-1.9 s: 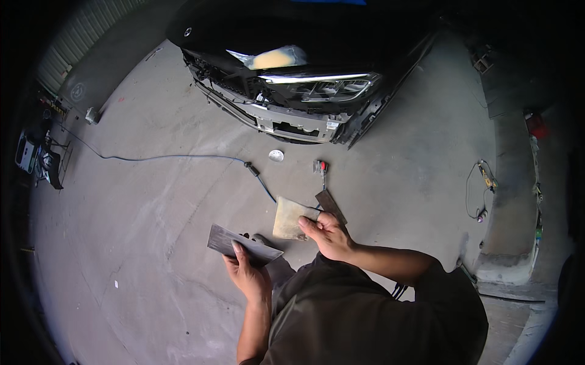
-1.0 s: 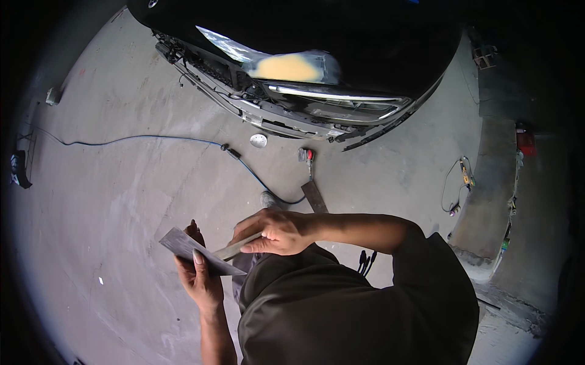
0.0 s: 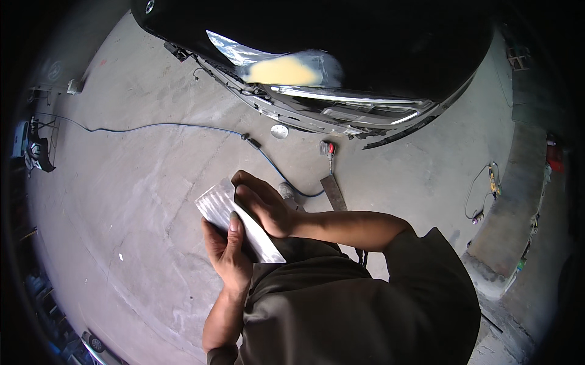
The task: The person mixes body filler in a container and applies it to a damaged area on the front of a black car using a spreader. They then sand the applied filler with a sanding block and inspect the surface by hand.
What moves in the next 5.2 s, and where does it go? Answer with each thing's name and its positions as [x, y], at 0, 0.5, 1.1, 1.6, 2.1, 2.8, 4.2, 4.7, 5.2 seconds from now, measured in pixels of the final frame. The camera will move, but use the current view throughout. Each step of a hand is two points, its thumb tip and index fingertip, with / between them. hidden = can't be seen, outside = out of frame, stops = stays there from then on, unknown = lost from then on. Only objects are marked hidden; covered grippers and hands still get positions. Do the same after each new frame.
steel scraper blade: [238, 224] [219, 231] [205, 266] [198, 227] [188, 262] [147, 230] [253, 168] [267, 177] [265, 177]
beige plastic spreader: [245, 201] [257, 241] [243, 220] [218, 262] [220, 241] [196, 195] [264, 172] [276, 185] [274, 184]
left hand: [229, 219]/[222, 202] [207, 233]/[204, 215] [194, 260]/[189, 223] [193, 233]/[190, 220] [178, 265]/[168, 252] [136, 227]/[135, 211] [255, 81]/[280, 66] [269, 64]/[297, 61] [268, 67]/[294, 61]
right hand: [235, 197]/[233, 198] [246, 254]/[256, 222] [225, 207]/[236, 214] [237, 268]/[226, 259] [242, 249]/[223, 247] [201, 201]/[205, 193] [277, 161]/[276, 164] [294, 182]/[286, 181] [293, 180]/[285, 182]

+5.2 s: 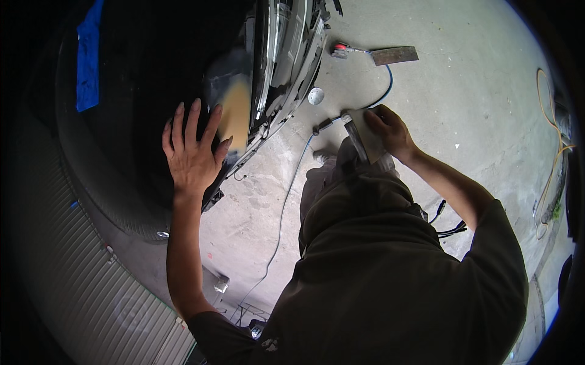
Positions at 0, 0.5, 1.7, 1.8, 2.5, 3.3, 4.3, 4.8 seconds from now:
steel scraper blade: [356, 141] [360, 142] [359, 139] [358, 138] [361, 126] [377, 120] [372, 122] [372, 121]
beige plastic spreader: [367, 134] [371, 135] [370, 129] [370, 129] [371, 114] [389, 110] [383, 113] [382, 110]
left hand: [229, 136]/[222, 107] [235, 156]/[226, 129] [264, 158]/[247, 120] [264, 146]/[244, 108] [278, 76]/[262, 36] [307, 21]/outside [248, 126]/[264, 84] [251, 111]/[272, 72]
right hand: [367, 113]/[368, 120] [370, 113]/[372, 120] [368, 109]/[369, 114] [368, 108]/[369, 113] [377, 91]/[377, 105] [393, 88]/[394, 102] [384, 91]/[384, 101] [388, 88]/[386, 97]

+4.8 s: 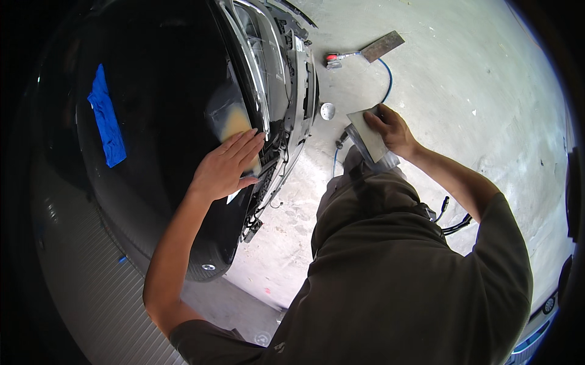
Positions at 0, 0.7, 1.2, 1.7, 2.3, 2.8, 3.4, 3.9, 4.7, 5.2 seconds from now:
steel scraper blade: [364, 149] [360, 154] [304, 245] [283, 328] [252, 336] [219, 328] [188, 309] [175, 297] [183, 263] [180, 252]
beige plastic spreader: [369, 135] [365, 140] [307, 232] [279, 317] [241, 337] [214, 326] [183, 308] [172, 297] [176, 253] [180, 242]
left hand: [256, 178]/[260, 140] [266, 186]/[257, 143] [312, 259]/[311, 255] [284, 333]/[281, 327] [252, 340]/[252, 336] [220, 331]/[219, 328] [188, 309]/[188, 308] [175, 298]/[175, 297] [184, 264]/[183, 264] [182, 251]/[180, 252]
right hand: [367, 112]/[370, 119] [357, 120]/[364, 125] [296, 221]/[305, 215] [275, 322]/[275, 310] [242, 337]/[239, 335] [213, 326]/[215, 327] [181, 308]/[179, 305] [170, 296]/[168, 296] [176, 255]/[176, 252] [180, 244]/[179, 242]

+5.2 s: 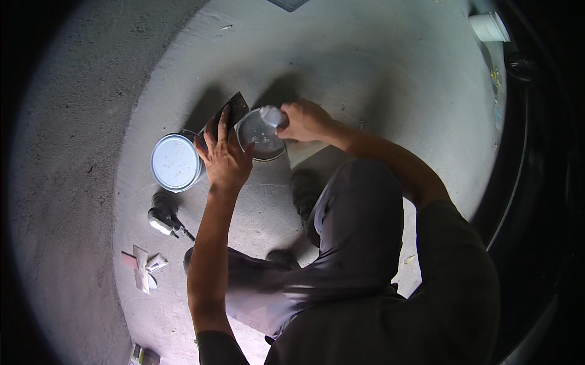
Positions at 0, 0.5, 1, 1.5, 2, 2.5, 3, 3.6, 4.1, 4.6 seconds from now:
steel scraper blade: [227, 114] [259, 107] [257, 105] [253, 105] [255, 106] [255, 106] [254, 104] [233, 180] [238, 159] [240, 156]
beige plastic spreader: [305, 150] [330, 159] [326, 141] [322, 145] [321, 146] [314, 143] [314, 128] [300, 112] [261, 135] [267, 134]
small white hardener tube: [272, 117] [328, 137] [328, 144] stops
round metal can lid: [262, 136] [270, 132] [263, 136] [263, 133] [264, 134] [264, 134] [264, 133] [266, 205] [266, 184] [265, 183]
left hand: [249, 148]/[231, 120] [283, 154]/[274, 112] [284, 154]/[270, 107] [287, 151]/[266, 107] [289, 148]/[263, 107] [290, 147]/[264, 106] [290, 147]/[262, 106] [294, 201]/[242, 183] [289, 176]/[246, 165] [289, 178]/[249, 160]
right hand: [284, 132]/[291, 119] [323, 137]/[330, 145] [322, 127]/[319, 138] [316, 132]/[313, 138] [316, 132]/[314, 139] [311, 127]/[310, 139] [306, 125]/[307, 131] [305, 119]/[304, 100] [266, 138]/[270, 133] [263, 131]/[269, 128]

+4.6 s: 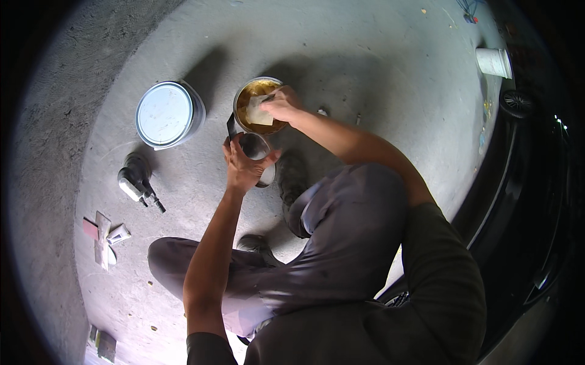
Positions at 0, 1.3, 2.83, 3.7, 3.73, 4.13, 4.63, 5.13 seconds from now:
steel scraper blade: [230, 127] [220, 152] [255, 77] [264, 127] [264, 127] [248, 139] [159, 100] [155, 107]
beige plastic spreader: [261, 110] [255, 114] [334, 107] [301, 119] [304, 118] [331, 115] [279, 110] [230, 160]
round metal can lid: [253, 159] [242, 184] [263, 106] [259, 111] [259, 112] [255, 116] stops
left hand: [279, 157]/[238, 133] [274, 188]/[227, 153] [281, 122]/[272, 80] [243, 128]/[251, 101] [242, 130]/[252, 102] [227, 138]/[237, 103] [148, 126]/[143, 111] [134, 125]/[142, 105]
right hand: [258, 106]/[263, 105] [259, 115]/[267, 112] [354, 118]/[355, 109] [321, 141]/[296, 139] [325, 141]/[299, 139] [342, 129]/[329, 114] [288, 105]/[279, 106] [295, 89]/[288, 81]

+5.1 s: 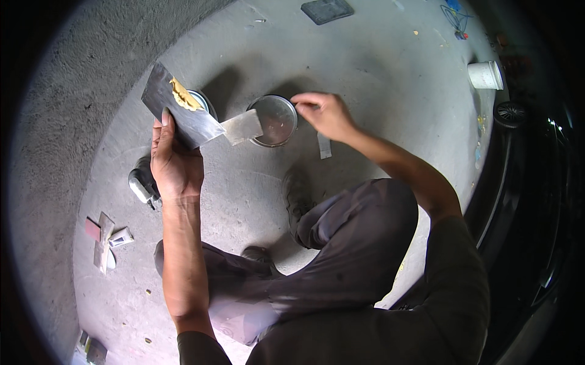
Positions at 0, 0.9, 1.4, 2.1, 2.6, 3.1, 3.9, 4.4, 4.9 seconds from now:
steel scraper blade: [180, 108] [230, 120] [256, 130] [262, 130] [261, 130] [259, 130] [177, 121] [180, 156] [151, 153]
beige plastic spreader: [241, 127] [241, 127] [241, 127] [241, 127] [241, 127] [241, 127] [241, 127] [248, 151] [236, 135]
small white hardener tube: [324, 146] [328, 128] [307, 113] [301, 119] [300, 119] [298, 117] [314, 128] [321, 143] [321, 143]
left hand: [160, 121]/[168, 104] [212, 128]/[221, 115] [239, 130]/[245, 120] [244, 130]/[251, 118] [242, 129]/[251, 119] [240, 126]/[249, 118] [154, 136]/[164, 120] [162, 167]/[170, 152] [139, 173]/[139, 153]
right hand: [299, 106]/[293, 99] [323, 119]/[312, 117] [306, 120]/[314, 112] [296, 129]/[310, 122] [298, 126]/[307, 125] [293, 123]/[307, 124] [310, 125]/[314, 115] [256, 163]/[270, 151] [251, 127]/[246, 123]

